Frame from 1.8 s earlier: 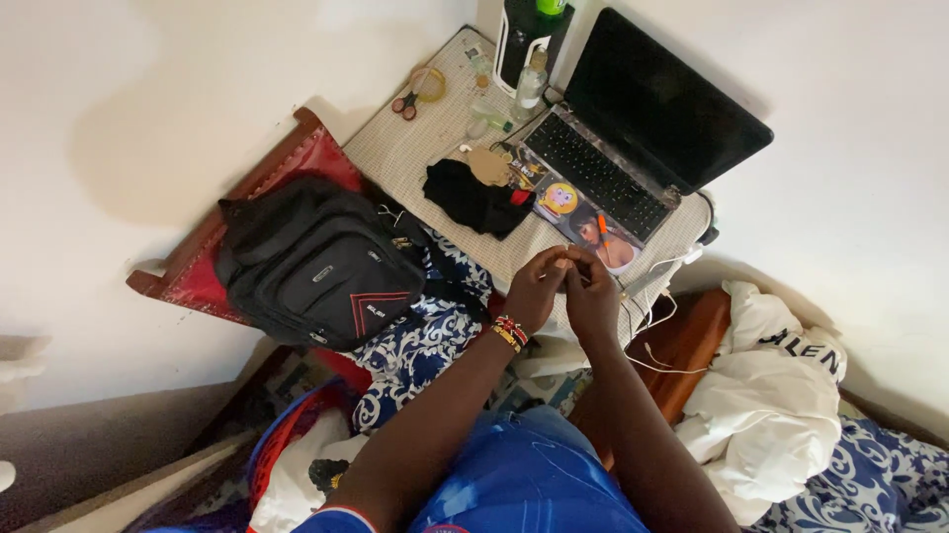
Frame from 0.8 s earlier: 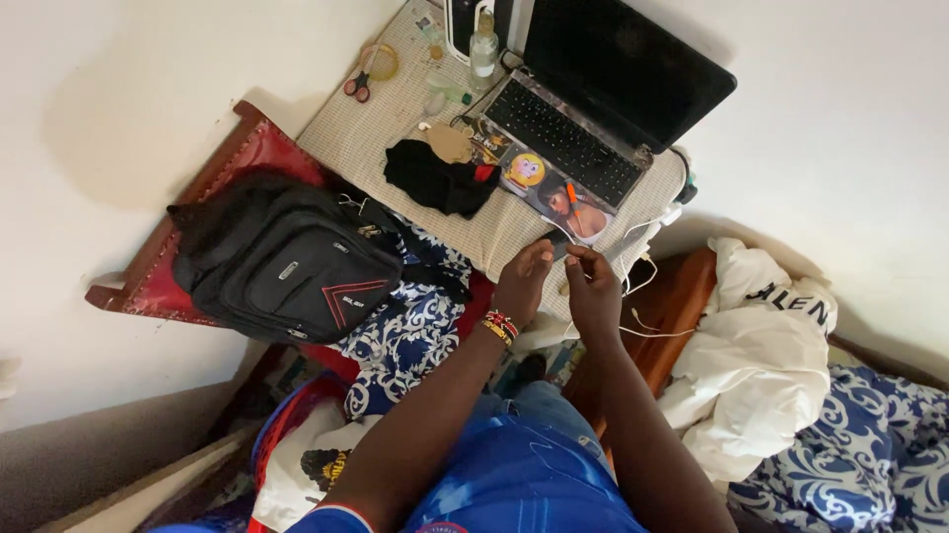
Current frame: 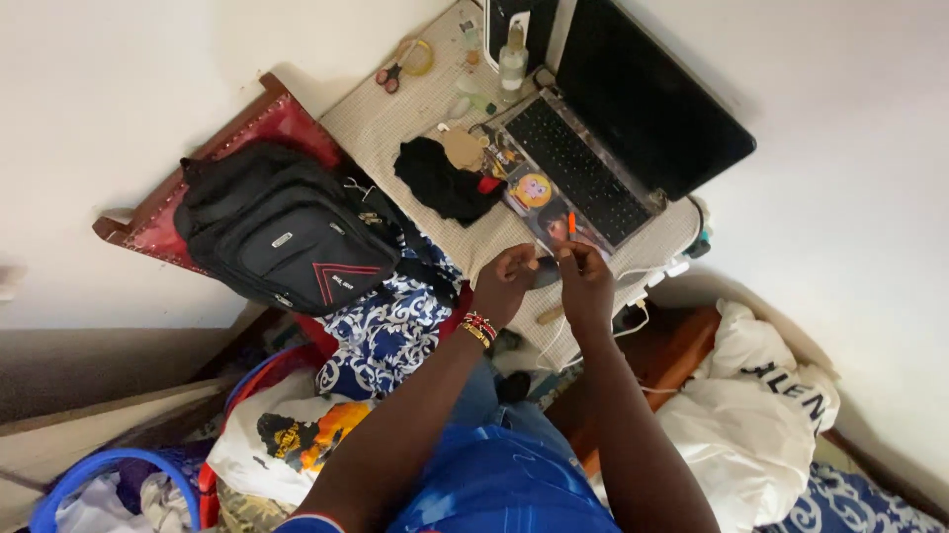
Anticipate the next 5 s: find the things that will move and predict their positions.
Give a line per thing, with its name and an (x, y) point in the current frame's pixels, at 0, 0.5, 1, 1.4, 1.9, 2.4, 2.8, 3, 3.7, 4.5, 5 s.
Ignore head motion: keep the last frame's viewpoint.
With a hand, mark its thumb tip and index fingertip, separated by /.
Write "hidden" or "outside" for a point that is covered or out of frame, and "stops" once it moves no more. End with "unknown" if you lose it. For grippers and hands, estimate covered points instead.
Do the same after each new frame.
clear glass bottle with gold neck: (512, 62) (512, 62) (512, 62) (514, 63) (491, 73) (440, 97) (355, 191) (301, 263) (168, 500) outside outside
left hand: (537, 264)/(532, 247) (513, 154)/(516, 147) (507, 81)/(497, 69) (517, 67)/(498, 46) (495, 75)/(472, 47) (448, 105)/(418, 83) (372, 197)/(325, 187) (321, 271)/(279, 267) (181, 528)/outside outside outside
right hand: (564, 250)/(561, 247) (527, 149)/(525, 150) (514, 79)/(516, 76) (527, 73)/(529, 53) (501, 82)/(511, 66) (453, 97)/(460, 83) (380, 187)/(372, 172) (331, 258)/(317, 241) (178, 504)/(157, 492) outside outside

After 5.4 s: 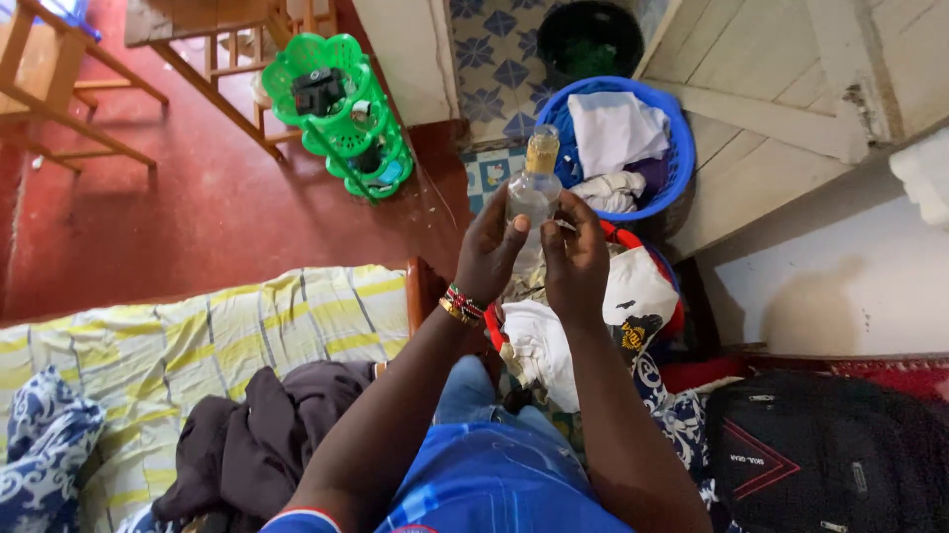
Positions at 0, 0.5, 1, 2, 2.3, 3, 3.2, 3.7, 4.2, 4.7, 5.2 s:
clear glass bottle with gold neck: (532, 197) (528, 93) (546, 36) (405, 17) outside outside outside outside outside outside outside
left hand: (526, 222)/(517, 179) (519, 104)/(515, 79) (536, 52)/(543, 29) (409, 38)/(401, 6) outside outside outside outside outside outside outside
right hand: (548, 227)/(563, 197) (544, 109)/(555, 94) (553, 53)/(566, 40) (422, 30)/(428, 14) outside outside outside outside outside outside outside

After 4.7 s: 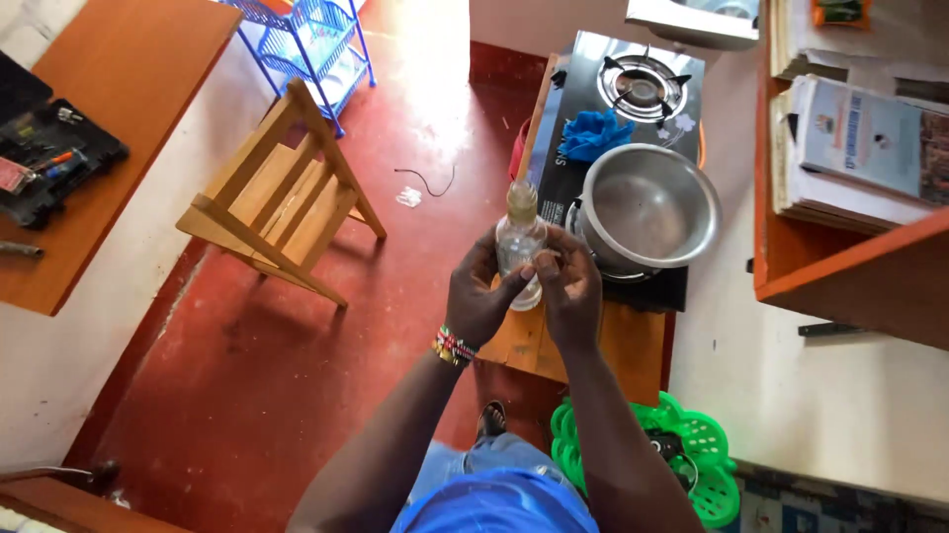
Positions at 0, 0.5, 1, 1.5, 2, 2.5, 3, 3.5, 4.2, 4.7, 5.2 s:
clear glass bottle with gold neck: (520, 244) (505, 161) (543, 149) (571, 117) (601, 108) (652, 129) (756, 180) (828, 207) (842, 226) (843, 225) (864, 233)
left hand: (529, 269)/(511, 221) (496, 168)/(507, 133) (512, 142)/(543, 115) (546, 96)/(582, 80) (571, 72)/(619, 67) (624, 102)/(667, 98) (720, 138)/(780, 133) (793, 174)/(856, 156) (780, 182)/(848, 161) (755, 181)/(821, 170) (757, 186)/(804, 187)
right hand: (541, 256)/(544, 228) (512, 166)/(527, 152) (535, 147)/(562, 136) (567, 115)/(593, 113) (590, 92)/(620, 98) (636, 116)/(669, 127) (724, 147)/(763, 163) (745, 185)/(798, 174) (771, 193)/(818, 214) (762, 190)/(819, 215) (765, 210)/(795, 222)

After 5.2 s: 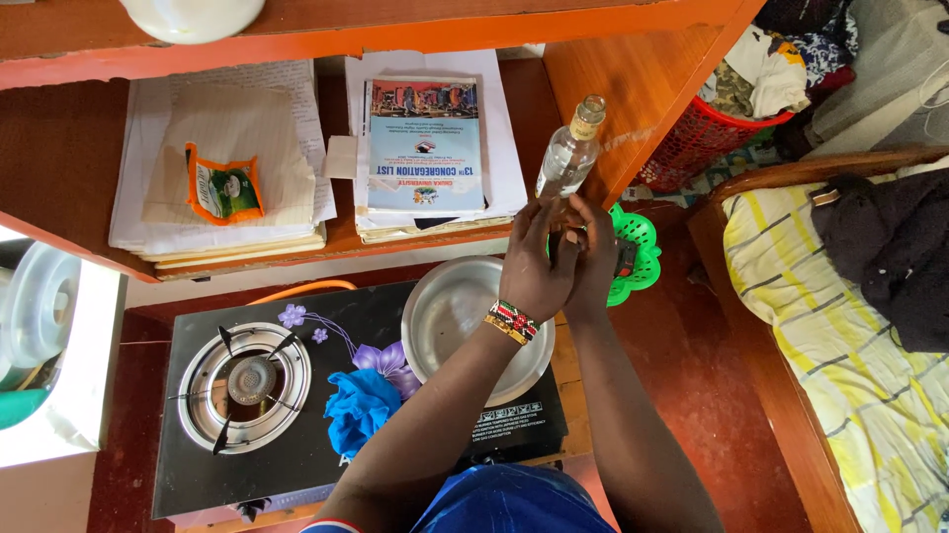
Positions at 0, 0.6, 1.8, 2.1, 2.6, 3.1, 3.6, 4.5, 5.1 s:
left hand: (571, 238)/(556, 200) (565, 235)/(550, 199) (829, 375)/(819, 349) (947, 397)/(927, 371) (942, 294)/(927, 276) (938, 141)/(918, 139) (903, 34)/(878, 37) outside outside
right hand: (568, 226)/(574, 201) (557, 223)/(565, 193) (857, 377)/(861, 357) outside (937, 295)/(935, 283) (940, 144)/(937, 136) (904, 35)/(899, 35) outside outside

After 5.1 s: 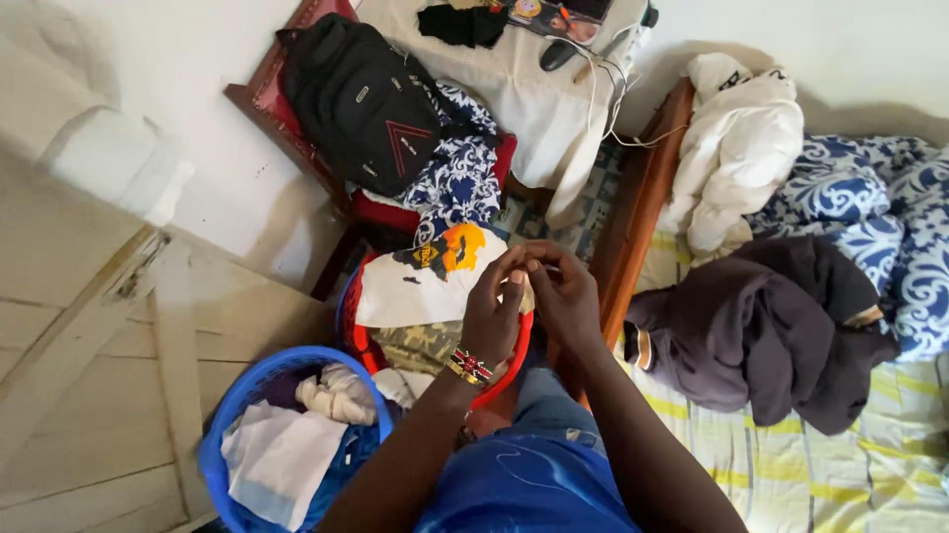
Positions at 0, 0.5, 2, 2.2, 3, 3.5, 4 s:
left hand: (518, 274)/(517, 251) (534, 117)/(524, 115) outside/(523, 1) outside outside outside outside
right hand: (531, 264)/(531, 251) (541, 119)/(536, 111) outside outside outside outside outside

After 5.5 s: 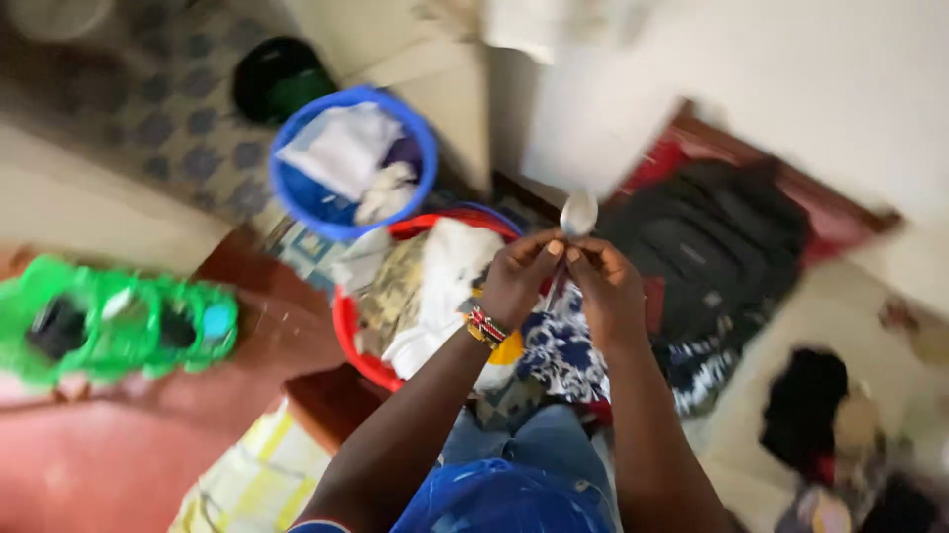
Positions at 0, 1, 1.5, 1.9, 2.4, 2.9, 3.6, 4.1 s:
metal spoon: (569, 241) (260, 322) (151, 299) (145, 253) (68, 177) outside outside outside
left hand: (556, 246)/(567, 234) (273, 352)/(285, 341) (153, 323)/(173, 336) (125, 288)/(156, 278) outside/(26, 167) outside outside outside
right hand: (575, 254)/(567, 246) (258, 342)/(263, 334) (145, 312)/(152, 312) (128, 255)/(143, 264) (104, 192)/(119, 208) outside outside outside

